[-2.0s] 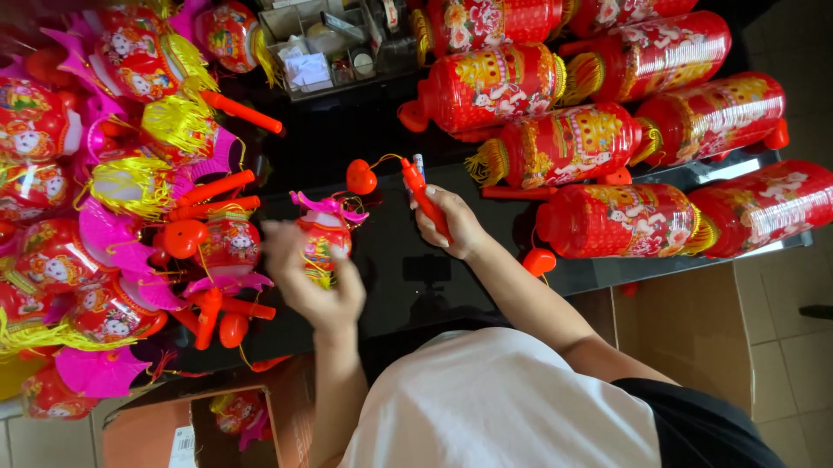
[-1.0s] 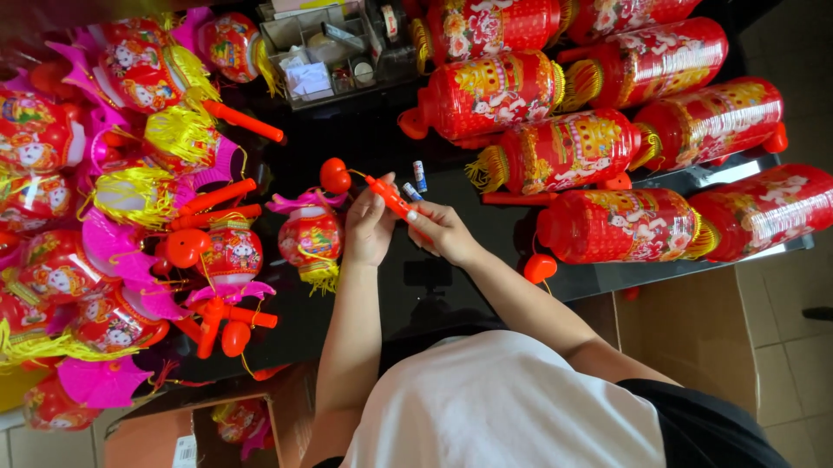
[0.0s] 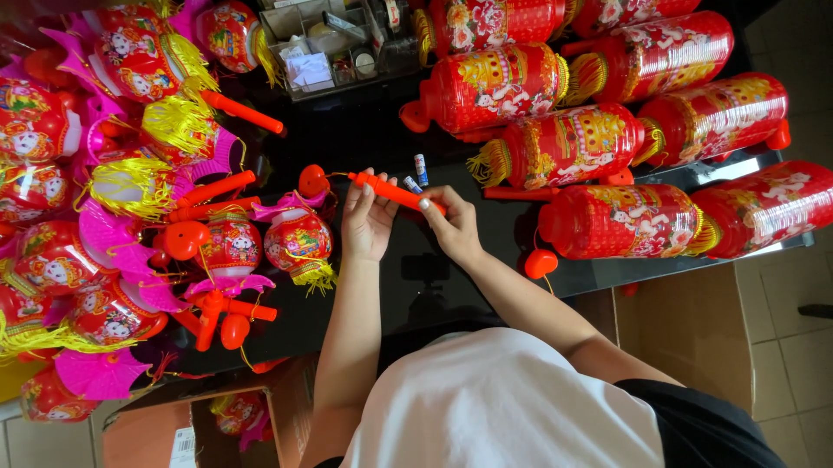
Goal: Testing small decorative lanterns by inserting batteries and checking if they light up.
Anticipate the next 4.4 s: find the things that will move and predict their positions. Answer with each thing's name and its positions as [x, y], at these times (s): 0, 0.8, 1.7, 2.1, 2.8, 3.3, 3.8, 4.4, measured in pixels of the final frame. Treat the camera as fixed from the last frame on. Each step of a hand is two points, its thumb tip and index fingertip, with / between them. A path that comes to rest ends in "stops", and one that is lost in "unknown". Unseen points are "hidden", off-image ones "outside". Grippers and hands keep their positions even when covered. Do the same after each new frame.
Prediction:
red plastic lantern handle tube: [397, 195] [398, 193] [397, 193] [396, 192] [402, 195] [391, 203] [346, 206] [351, 203]
left hand: [366, 186]/[368, 171] [357, 186]/[360, 169] [358, 186]/[360, 170] [357, 186]/[359, 170] [365, 185]/[364, 176] [378, 188]/[367, 185] [323, 187]/[344, 188] [333, 183]/[349, 186]
right hand: [421, 202]/[419, 198] [424, 202]/[425, 209] [426, 198]/[419, 194] [417, 203]/[417, 188] [422, 204]/[423, 194] [396, 222]/[406, 208] [367, 194]/[363, 172] [389, 186]/[395, 170]

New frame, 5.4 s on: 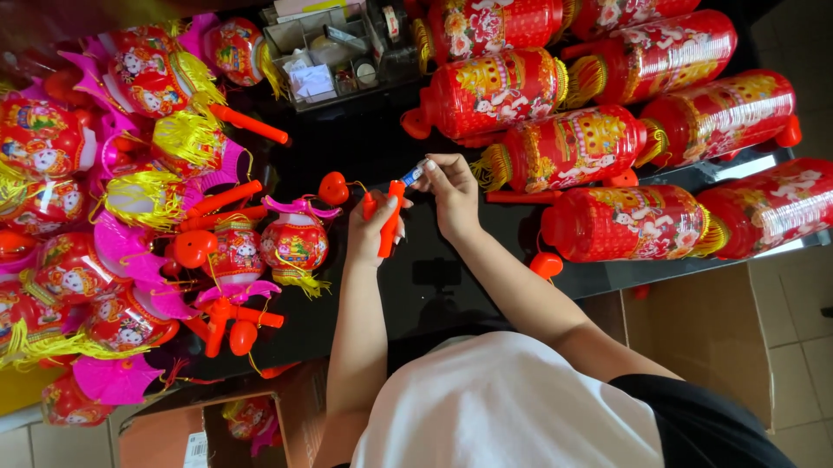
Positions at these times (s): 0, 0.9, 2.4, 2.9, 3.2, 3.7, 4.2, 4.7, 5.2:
red plastic lantern handle tube: [391, 218] [391, 217] [393, 216] [400, 221] [399, 220] [393, 217] [414, 191] [392, 208] [398, 197]
left hand: [395, 195]/[402, 205] [398, 198]/[396, 208] [399, 199]/[399, 205] [411, 203]/[402, 216] [411, 203]/[403, 215] [399, 196]/[392, 210] [366, 183]/[387, 192] [357, 188]/[360, 178] [378, 183]/[373, 169]
right hand: [429, 164]/[429, 158] [408, 184]/[402, 178] [426, 161]/[431, 152] [427, 164]/[431, 157] [432, 162]/[435, 154] [405, 184]/[400, 176] [425, 166]/[414, 158] [387, 216]/[384, 196] [391, 201]/[393, 186]

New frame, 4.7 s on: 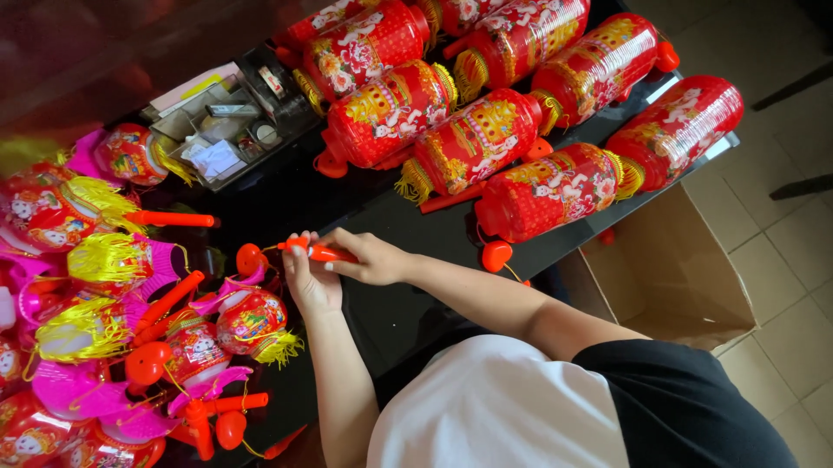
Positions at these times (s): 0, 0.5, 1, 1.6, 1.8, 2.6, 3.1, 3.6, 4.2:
left hand: [293, 247]/[294, 236] [308, 237]/[301, 225] [310, 241]/[303, 226] [308, 244]/[303, 228] [314, 243]/[305, 230] [313, 243]/[301, 229] [316, 244]/[310, 231] [320, 246]/[308, 223] [313, 247]/[304, 230]
right hand: [326, 266]/[318, 248] [325, 251]/[323, 236] [330, 254]/[332, 246] [330, 241]/[325, 248] [328, 262]/[330, 245] [327, 261]/[325, 243] [328, 252]/[330, 254] [328, 238]/[335, 261] [332, 241]/[327, 250]

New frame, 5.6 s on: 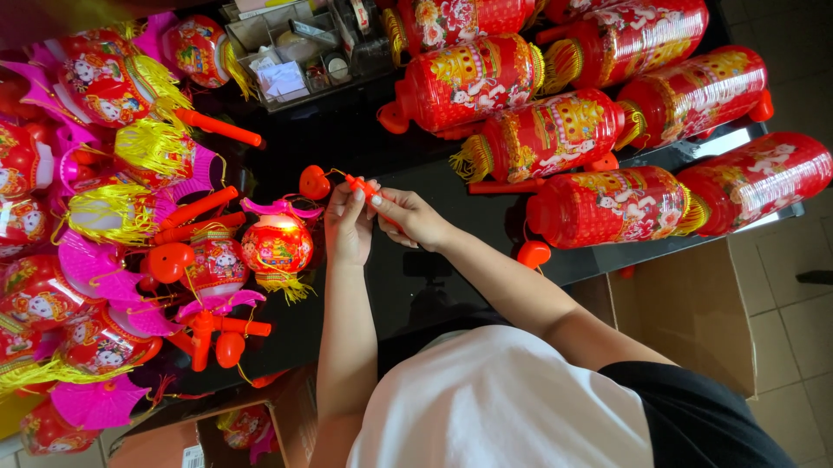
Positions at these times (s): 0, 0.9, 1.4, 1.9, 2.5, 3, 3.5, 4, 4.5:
small round red lantern with pink roof and yellow tassel: [277, 246] [277, 246] [277, 246] [277, 246] [277, 246] [277, 246] [317, 223] [326, 221] [345, 223]
red plastic lantern handle tube: [381, 204] [380, 205] [381, 206] [381, 205] [381, 207] [391, 195] [398, 203] [412, 187] [410, 184]
left hand: [358, 190]/[359, 183] [358, 190]/[359, 184] [360, 190]/[360, 182] [359, 190]/[359, 183] [361, 189]/[360, 187] [408, 231]/[391, 206] [340, 227]/[285, 209] [298, 229]/[311, 213] [330, 236]/[334, 206]
right hand: [373, 195]/[381, 219] [373, 196]/[378, 218] [374, 197]/[379, 219] [373, 196]/[380, 220] [374, 197]/[376, 220] [386, 186]/[381, 204] [384, 187]/[381, 195] [405, 166]/[388, 171] [404, 164]/[387, 168]

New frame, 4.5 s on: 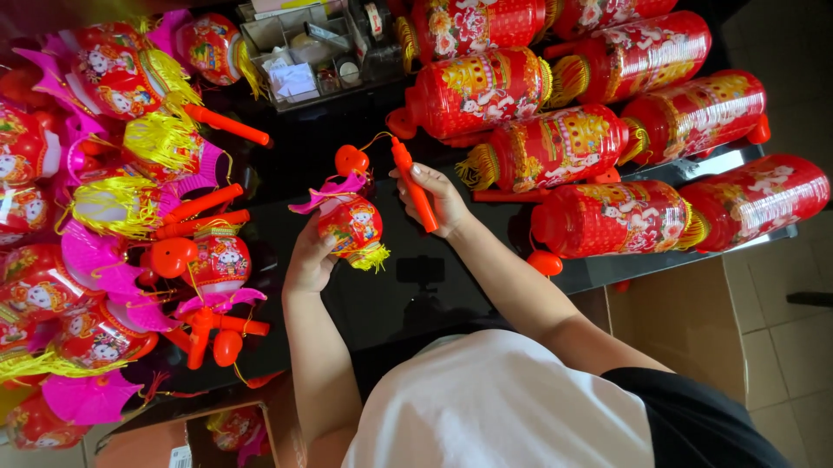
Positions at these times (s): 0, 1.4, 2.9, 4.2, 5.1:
small round red lantern with pink roof and yellow tassel: [349, 225] [338, 197] [344, 210] [289, 212] [289, 212]
red plastic lantern handle tube: [415, 190] [397, 178] [409, 189] [417, 185] [388, 186]
left hand: [333, 237]/[338, 208] [367, 223]/[303, 203] [324, 208]/[334, 205] [430, 206]/[404, 192] [364, 179]/[361, 162]
right hand: [411, 169]/[393, 173] [390, 196]/[388, 177] [406, 173]/[394, 170] [415, 165]/[405, 164] [390, 195]/[391, 183]

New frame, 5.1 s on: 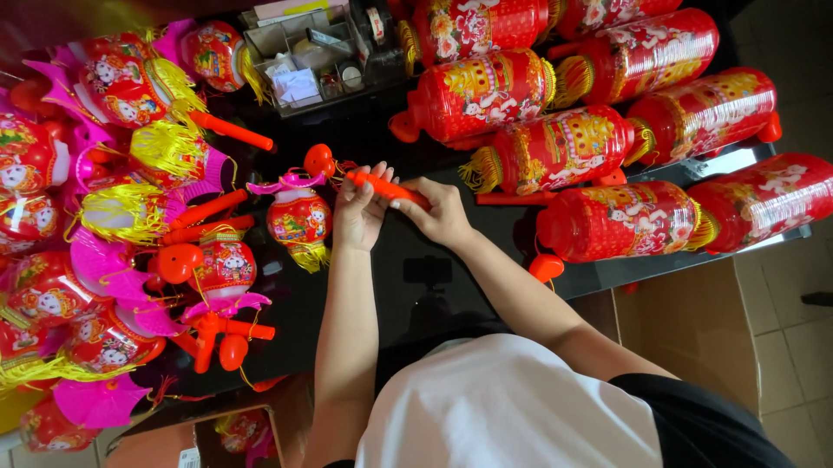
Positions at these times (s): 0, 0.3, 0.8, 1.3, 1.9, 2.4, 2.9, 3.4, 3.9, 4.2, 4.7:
red plastic lantern handle tube: [393, 192] [386, 193] [395, 187] [395, 182] [398, 183] [396, 182] [396, 182] [394, 180] [392, 184] [391, 182] [374, 212]
left hand: [369, 185]/[366, 168] [365, 192]/[360, 179] [357, 182]/[356, 174] [359, 179]/[357, 172] [359, 183]/[356, 175] [357, 180]/[355, 173] [358, 179]/[355, 172] [355, 178]/[353, 170] [351, 179]/[350, 171] [347, 177]/[347, 171] [332, 173]/[342, 173]
right hand: [395, 201]/[396, 189] [407, 192]/[405, 188] [409, 187]/[426, 180] [405, 188]/[418, 178] [406, 188]/[413, 182] [407, 187]/[418, 187] [409, 179]/[418, 191] [413, 175]/[417, 189] [405, 183]/[412, 192] [407, 188]/[412, 177] [382, 233]/[382, 227]

